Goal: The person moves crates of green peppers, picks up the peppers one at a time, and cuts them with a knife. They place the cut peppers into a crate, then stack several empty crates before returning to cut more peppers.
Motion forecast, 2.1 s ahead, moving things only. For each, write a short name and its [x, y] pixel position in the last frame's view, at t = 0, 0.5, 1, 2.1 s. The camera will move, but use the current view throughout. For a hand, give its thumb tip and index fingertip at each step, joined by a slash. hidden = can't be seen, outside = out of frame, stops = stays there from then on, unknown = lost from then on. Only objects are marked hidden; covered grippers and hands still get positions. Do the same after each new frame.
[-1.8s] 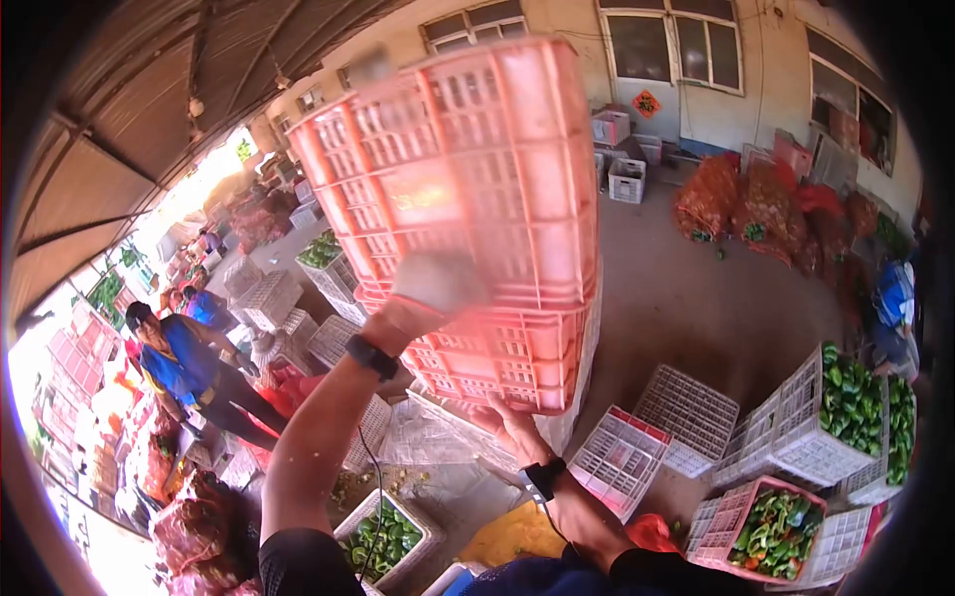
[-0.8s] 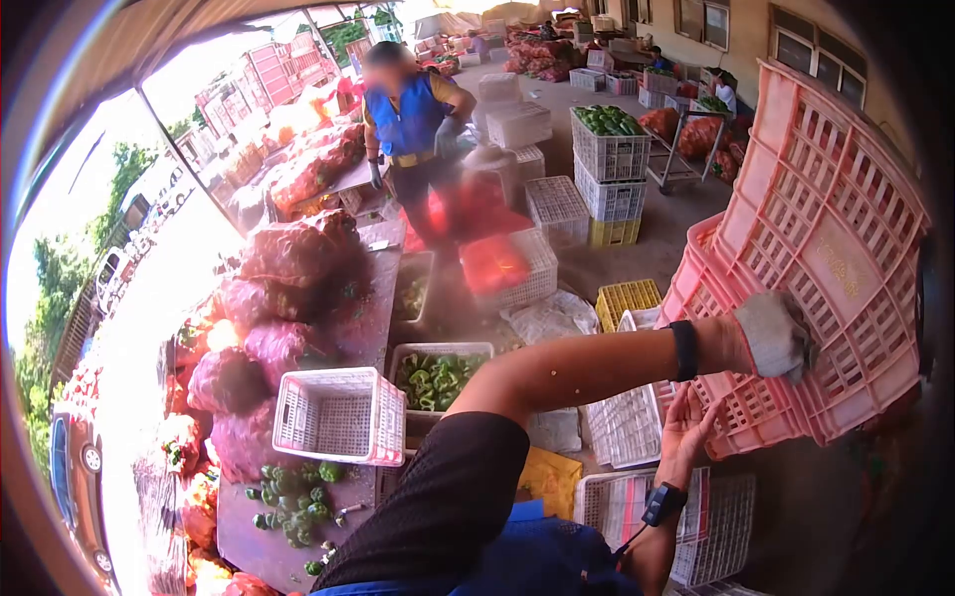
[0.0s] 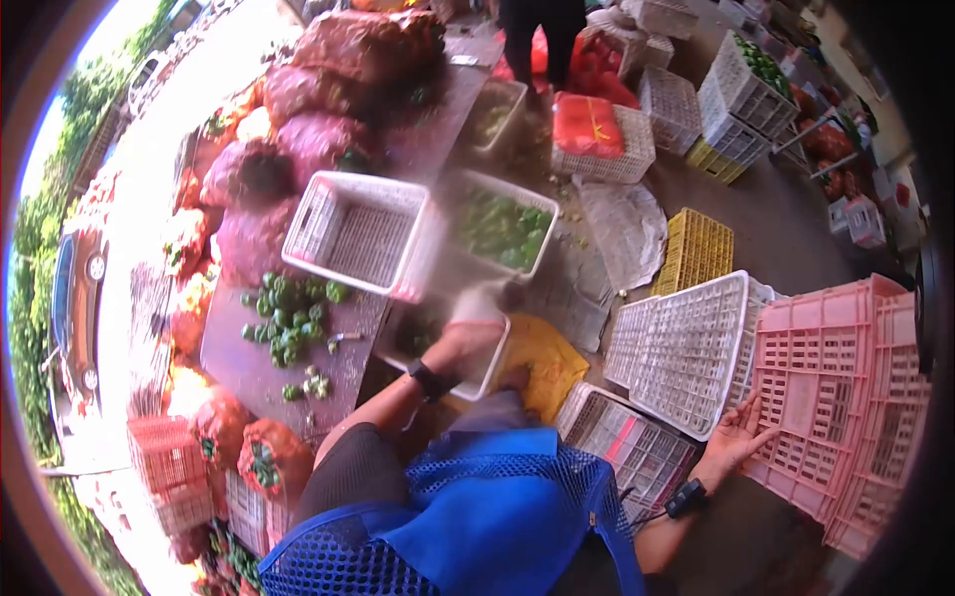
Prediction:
stack of pink plastic crates: [836, 410] [784, 425] [784, 425] hidden
left hand: [485, 331]/[488, 332] [392, 463]/[392, 443] [423, 479]/[421, 460] [287, 376]/[285, 370]
right hand: [775, 427]/[758, 393] [707, 391]/[699, 376] [407, 473]/[387, 456] [349, 352]/[346, 341]

